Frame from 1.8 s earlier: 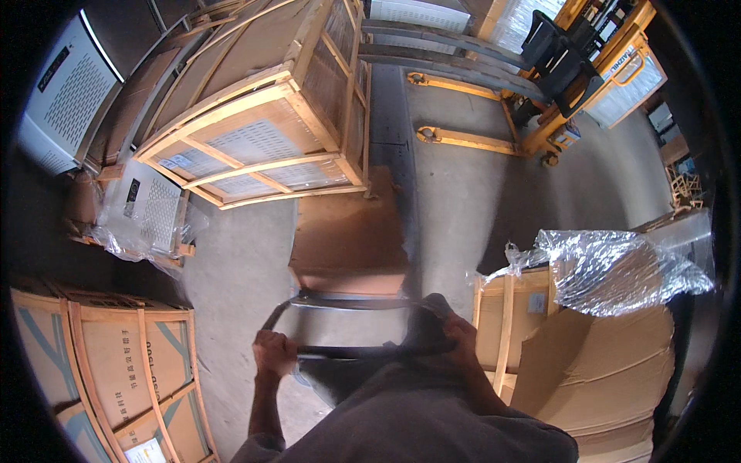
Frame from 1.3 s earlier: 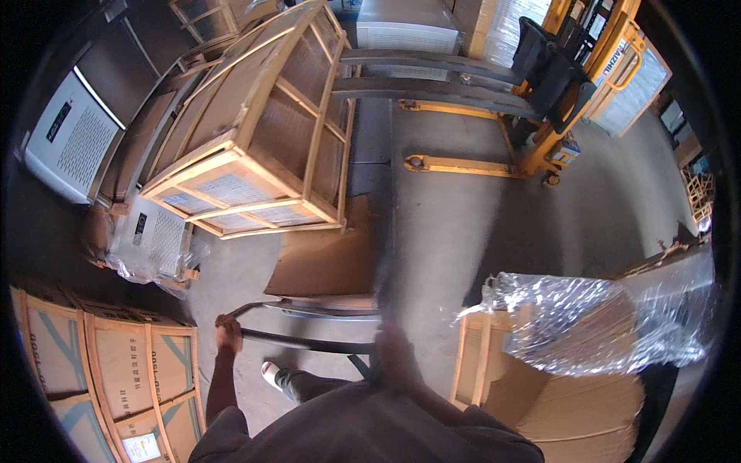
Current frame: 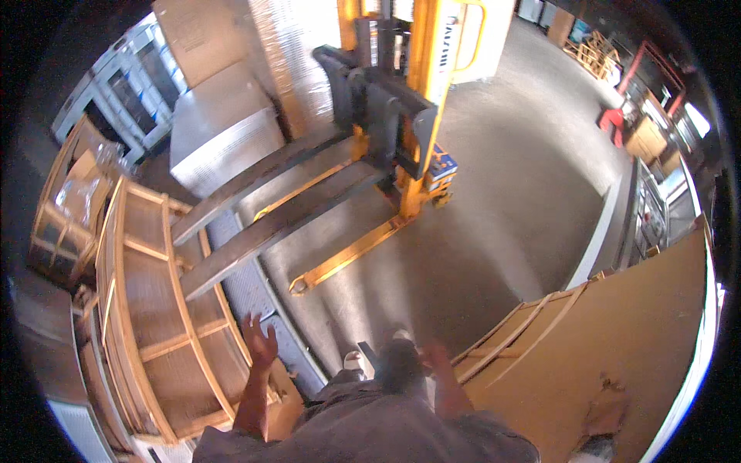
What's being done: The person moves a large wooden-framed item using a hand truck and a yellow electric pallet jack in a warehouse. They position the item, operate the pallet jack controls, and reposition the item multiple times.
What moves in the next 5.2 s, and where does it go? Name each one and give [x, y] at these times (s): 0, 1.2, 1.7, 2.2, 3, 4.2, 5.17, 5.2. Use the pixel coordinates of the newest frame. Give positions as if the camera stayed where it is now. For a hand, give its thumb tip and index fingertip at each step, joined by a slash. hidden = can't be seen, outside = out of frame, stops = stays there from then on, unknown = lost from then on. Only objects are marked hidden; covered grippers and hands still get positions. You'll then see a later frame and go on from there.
yellow pallet stacker: [388, 122] [369, 52] [400, 47] [358, 104] [368, 105] [372, 93] [375, 85] [375, 84]
left hand: [268, 327]/[257, 317] [482, 44]/[461, 34] [468, 42]/[462, 43] [483, 48]/[479, 53] stops
right hand: [428, 343]/[425, 343] [470, 100]/[467, 104] [422, 81]/[420, 88] [377, 110]/[382, 116] [380, 123]/[384, 125] stops

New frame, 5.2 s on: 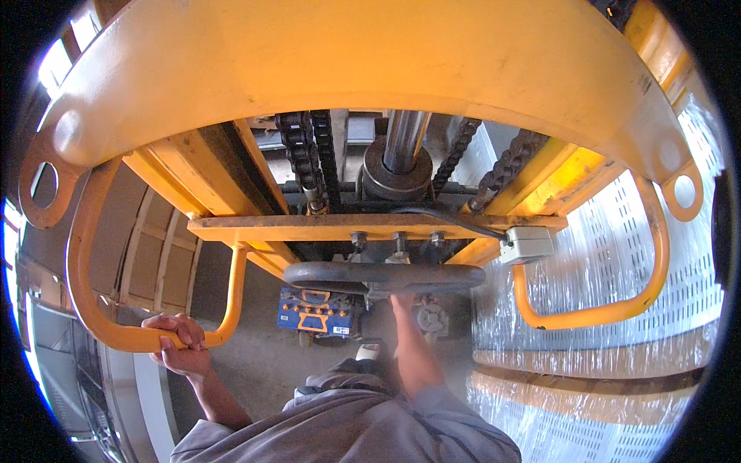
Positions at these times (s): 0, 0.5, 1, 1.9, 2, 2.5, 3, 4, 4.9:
yellow pallet stacker: [388, 226] [389, 219] [384, 173] [418, 162] [446, 162] [387, 393] stops
left hand: [159, 339]/[166, 321] [163, 332]/[165, 313] [176, 287]/[178, 298] [162, 370]/[157, 360] [170, 396]/[157, 378] [151, 414]/[152, 396] [158, 308]/[163, 312] [210, 112]/[213, 117] [267, 60]/[269, 66]
right hand: [398, 274]/[397, 275] [424, 299]/[426, 296] [575, 268]/[563, 287] [598, 298]/[581, 305] [607, 313]/[589, 318] [312, 402]/[322, 404] [276, 346]/[279, 356] [255, 210]/[256, 219] [274, 167]/[275, 175]

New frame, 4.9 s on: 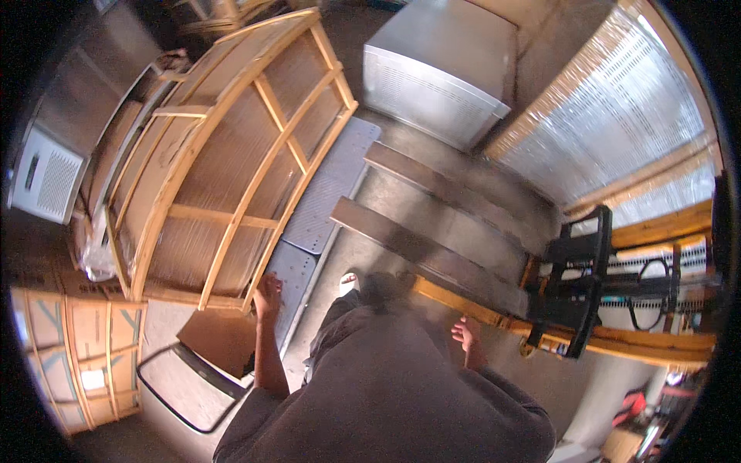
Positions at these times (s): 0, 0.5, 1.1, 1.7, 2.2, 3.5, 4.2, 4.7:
yellow pallet stacker: [591, 289] [591, 289] [591, 289] [591, 289] [591, 289] [575, 301] [532, 313] [527, 314]
left hand: [271, 278]/[275, 278] [304, 256]/[308, 260] [447, 316]/[439, 313] [577, 412]/[570, 409] [641, 388]/[648, 380] [648, 377]/[647, 377] stops
right hand: [464, 317]/[458, 318] [454, 352]/[450, 350] [448, 411]/[442, 410] [537, 425]/[531, 426] [576, 414]/[572, 414] [614, 281]/[607, 284] [602, 289]/[598, 288] [592, 290]/[589, 287]

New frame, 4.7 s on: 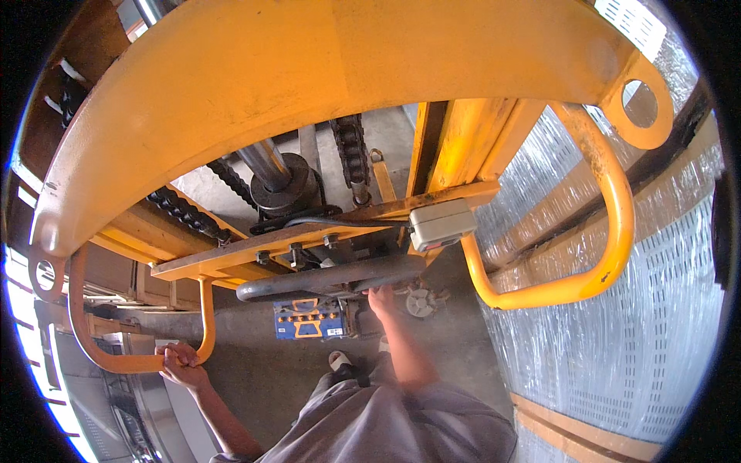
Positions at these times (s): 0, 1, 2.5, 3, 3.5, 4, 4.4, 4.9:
yellow pallet stacker: [307, 235] [305, 225] [288, 165] [281, 175] [351, 161] [364, 176] [361, 285] [361, 285]
left hand: [164, 349]/[172, 356] [163, 345]/[171, 352] [157, 325]/[168, 338] [159, 334]/[167, 343] [177, 337]/[180, 338] [201, 396]/[194, 349] [164, 303]/[176, 302] [159, 218]/[166, 221]
right hand: [370, 283]/[374, 280] [363, 281]/[368, 280] [543, 271]/[504, 268] [544, 282]/[505, 274] [564, 270]/[535, 250] [442, 331]/[449, 327] [293, 321]/[296, 324] [242, 239]/[238, 242]

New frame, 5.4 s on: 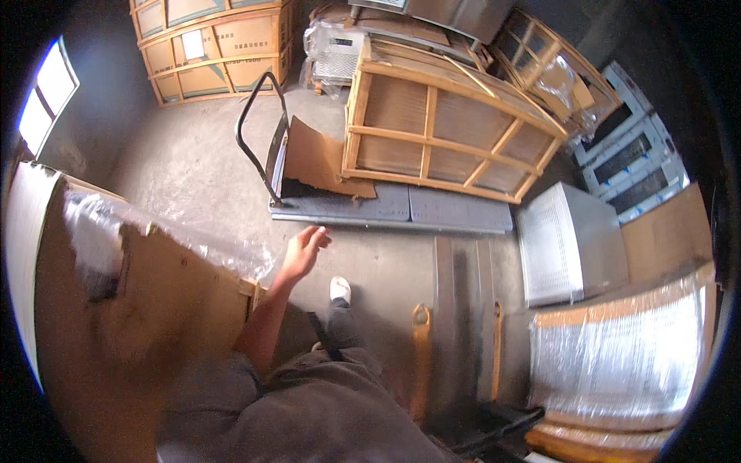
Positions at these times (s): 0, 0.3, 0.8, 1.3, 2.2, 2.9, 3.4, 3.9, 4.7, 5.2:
flat platform cart with black handle: [347, 203] [347, 203] [334, 194] [334, 186] [331, 181] [326, 177] [321, 156] [322, 152] [323, 144] [318, 149]
left hand: [321, 230]/[326, 233] [278, 154]/[282, 160] [253, 116]/[245, 108] [257, 130]/[260, 109] [238, 106]/[242, 110] [257, 80]/[260, 83] [288, 60]/[286, 65] [288, 68]/[286, 73] [305, 64]/[304, 69] [302, 67]/[305, 69]
right hand: [410, 365]/[402, 367] [396, 295]/[388, 300] [388, 160]/[385, 169] [267, 160]/[271, 163] [250, 153]/[255, 154] [262, 153]/[262, 161] [267, 121]/[258, 129] [263, 119]/[255, 127] [262, 113]/[255, 122] [263, 126]/[261, 134]

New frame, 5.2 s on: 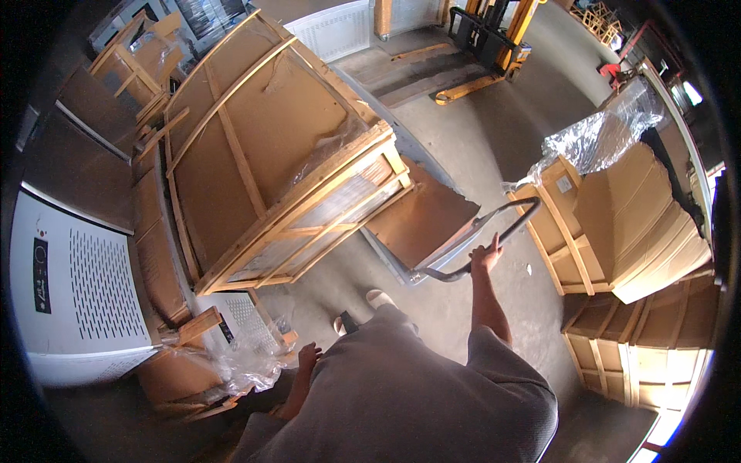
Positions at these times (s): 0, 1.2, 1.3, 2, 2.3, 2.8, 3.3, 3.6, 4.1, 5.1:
flat platform cart with black handle: [419, 218] [411, 222] [412, 222] [400, 214] stops
large wooden-framed crate: [278, 156] [278, 156] [278, 156] [274, 168] [279, 167] [282, 180] [278, 176] [278, 164] [270, 167] [266, 163]
left hand: [320, 346]/[316, 343] [298, 311]/[304, 311] [294, 311]/[300, 310] [211, 294]/[220, 294] [211, 295]/[224, 287] [214, 277]/[221, 273] [208, 276]/[219, 273] [208, 279]/[218, 280] [210, 287]/[218, 287] [204, 278]/[216, 278]
right hand: [482, 250]/[496, 234] [496, 240]/[509, 224] [497, 239]/[512, 223] [450, 186]/[463, 180] [401, 115]/[416, 113] [384, 134]/[376, 123] [382, 132]/[384, 119] [371, 123]/[392, 123] [364, 119]/[384, 124] [484, 225]/[517, 220]

